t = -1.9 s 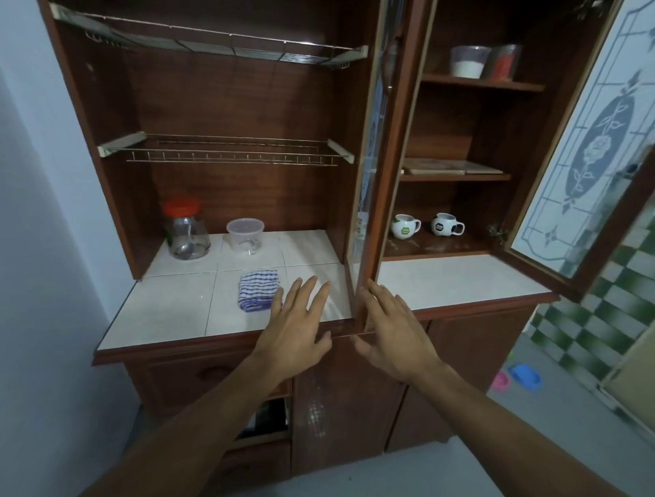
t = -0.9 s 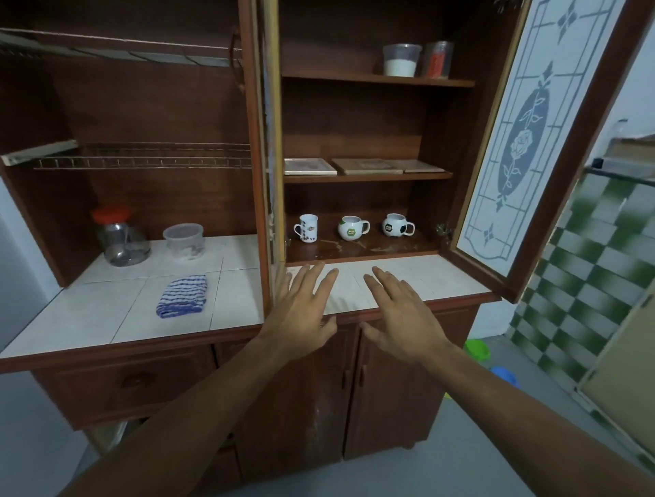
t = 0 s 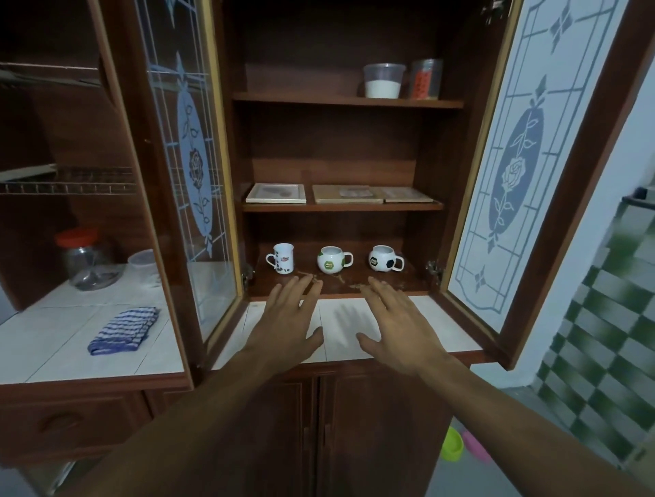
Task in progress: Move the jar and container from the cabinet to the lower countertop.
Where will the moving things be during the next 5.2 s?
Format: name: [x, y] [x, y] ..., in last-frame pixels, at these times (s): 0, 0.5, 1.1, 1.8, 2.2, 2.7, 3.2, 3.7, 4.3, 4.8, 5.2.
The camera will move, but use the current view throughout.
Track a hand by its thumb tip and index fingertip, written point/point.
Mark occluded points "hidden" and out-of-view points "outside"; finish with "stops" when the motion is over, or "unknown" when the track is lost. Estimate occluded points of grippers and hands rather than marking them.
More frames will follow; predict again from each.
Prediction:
left hand: [324, 324]/[319, 276] [353, 278]/[350, 237] [367, 225]/[366, 193] [393, 111]/[392, 73] [399, 77]/[395, 43] [404, 73]/[388, 46] [411, 72]/[379, 68] [407, 73]/[374, 75] [407, 71]/[371, 74] [402, 67]/[370, 73] [401, 55]/[368, 61]
right hand: [353, 328]/[361, 278] [377, 279]/[383, 237] [392, 228]/[396, 193] [414, 116]/[425, 76] [412, 76]/[426, 39] [409, 72]/[426, 47] [411, 77]/[432, 68] [410, 78]/[434, 61] [408, 77]/[428, 61] [409, 73]/[430, 56] [407, 63]/[429, 44]

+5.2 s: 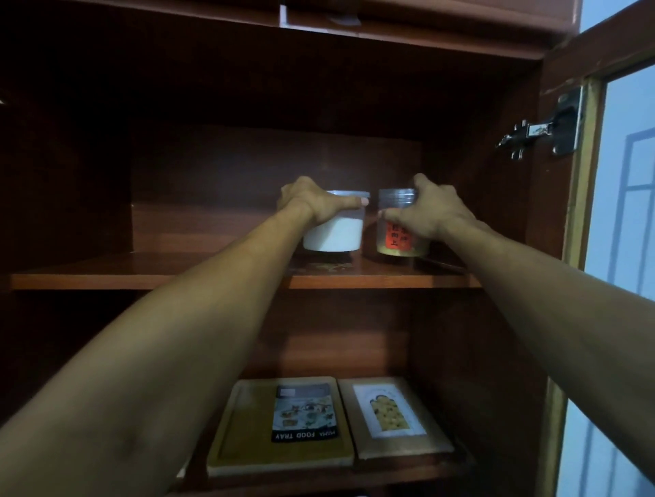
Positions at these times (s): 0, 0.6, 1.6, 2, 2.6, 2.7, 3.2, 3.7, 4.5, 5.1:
clear plastic tub with white contents: [335, 222] [312, 210] [281, 355] hidden hidden hidden hidden hidden hidden hidden
clear jar with red label: [401, 223] [390, 213] [528, 339] hidden hidden hidden hidden hidden hidden hidden
left hand: [367, 200]/[318, 203] [354, 184]/[306, 189] [394, 230]/[276, 233] unknown
right hand: [379, 210]/[411, 181] [370, 200]/[406, 167] [406, 256]/[460, 195] [407, 413]/[500, 271] unknown

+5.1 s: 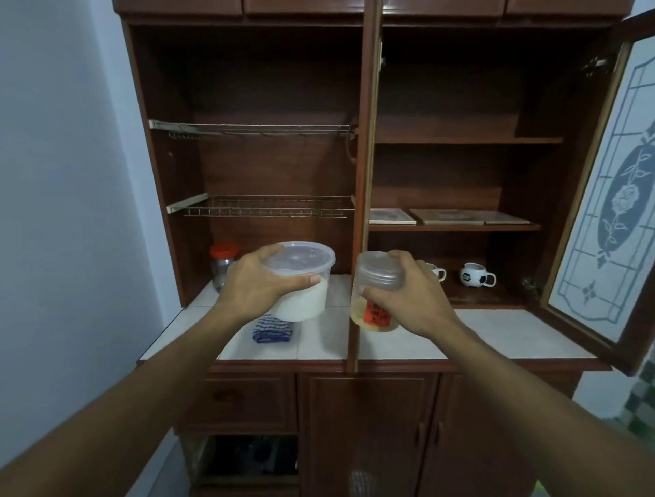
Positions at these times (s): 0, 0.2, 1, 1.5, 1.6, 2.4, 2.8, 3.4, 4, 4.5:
clear plastic tub with white contents: [299, 282] [271, 284] [234, 272] [242, 275] [246, 275] [265, 273] [282, 272] [306, 277] stops
clear jar with red label: [377, 292] [348, 297] [297, 283] [298, 288] [302, 288] [314, 278] [325, 274] [334, 281] stops
left hand: [318, 275]/[286, 243] [288, 278]/[259, 248] [243, 267]/[227, 243] [251, 270]/[238, 251] [255, 271]/[241, 254] [271, 271]/[261, 256] [290, 270]/[279, 256] [313, 278]/[300, 265] [319, 280]/[304, 267] [319, 281]/[305, 267]
right hand: [362, 286]/[389, 248] [329, 292]/[359, 252] [281, 279]/[311, 248] [283, 283]/[316, 257] [286, 285]/[318, 260] [302, 274]/[327, 257] [313, 271]/[334, 258] [322, 279]/[344, 269] stops

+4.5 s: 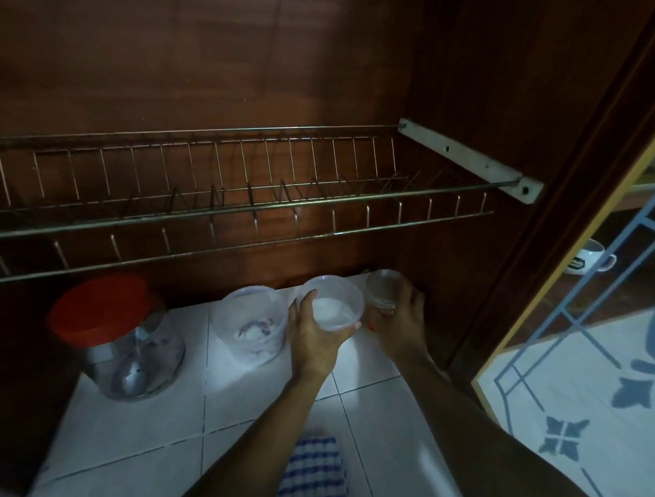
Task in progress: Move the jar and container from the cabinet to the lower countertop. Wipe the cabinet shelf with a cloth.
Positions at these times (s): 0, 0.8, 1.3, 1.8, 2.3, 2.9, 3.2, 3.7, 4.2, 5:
blue and white checked cloth: [312, 470] [312, 470] [312, 470] [312, 470] [312, 470] [312, 470] [299, 489] [306, 483] [334, 478] outside
left hand: [359, 327]/[316, 291] [361, 338]/[313, 290] [358, 348]/[314, 302] [330, 371]/[305, 328] [283, 462]/[266, 398] outside/[230, 489] outside outside outside outside
right hand: [363, 309]/[401, 281] [363, 313]/[405, 284] [364, 321]/[405, 284] [342, 361]/[375, 304] [308, 437]/[319, 360] outside/[308, 472] outside/[327, 463] outside/[327, 490] outside/[326, 494] outside

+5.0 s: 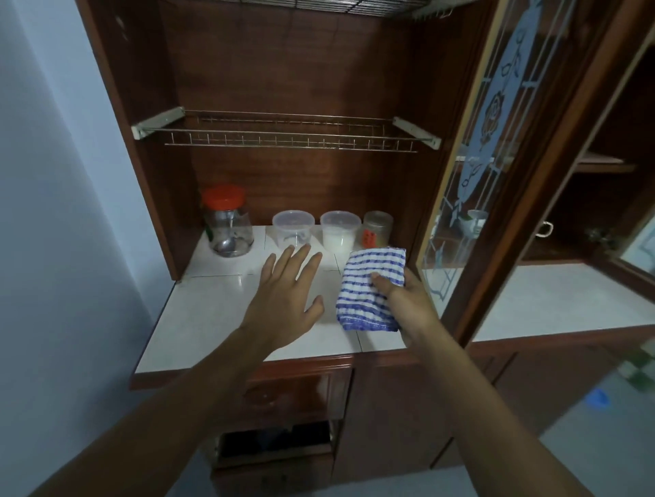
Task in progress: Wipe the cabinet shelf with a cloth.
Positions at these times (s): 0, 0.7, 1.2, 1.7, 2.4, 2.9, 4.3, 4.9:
blue and white checked cloth: [370, 289] [480, 347] [586, 357] [641, 337] outside outside outside outside
left hand: [321, 300]/[314, 262] [419, 358]/[400, 304] [524, 355]/[516, 292] [581, 352]/[572, 294] [624, 261]/[618, 211] [599, 212]/[588, 173] [603, 44]/[593, 13] [598, 18]/[583, 5]
right hand: [372, 272]/[373, 271] [504, 335]/[495, 325] [623, 346]/[605, 336] outside outside outside outside outside

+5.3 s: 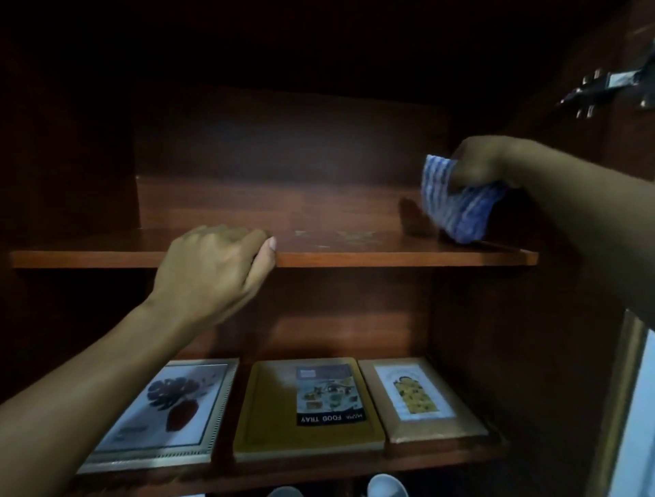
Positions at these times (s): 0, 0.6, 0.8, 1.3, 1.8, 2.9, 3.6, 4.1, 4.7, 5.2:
blue and white checked cloth: [457, 200] [400, 228] [332, 220] [424, 215] [328, 224] [259, 223] [232, 174] [205, 223] [165, 171] [156, 220]
left hand: [270, 240]/[252, 258] [267, 239]/[251, 257] [268, 240]/[250, 258] [259, 259]/[244, 250] [259, 267]/[240, 255] [183, 287]/[175, 249] [101, 301]/[94, 246] [100, 308]/[91, 250] [92, 320]/[87, 259] [89, 333]/[92, 265]
right hand: [445, 184]/[455, 184] [372, 212]/[386, 216] [327, 216]/[333, 221] [401, 196]/[427, 197] [321, 212]/[329, 214] [249, 212]/[257, 219] [232, 161]/[229, 168] [190, 213]/[204, 218] [165, 154]/[161, 165] [145, 218]/[153, 220]

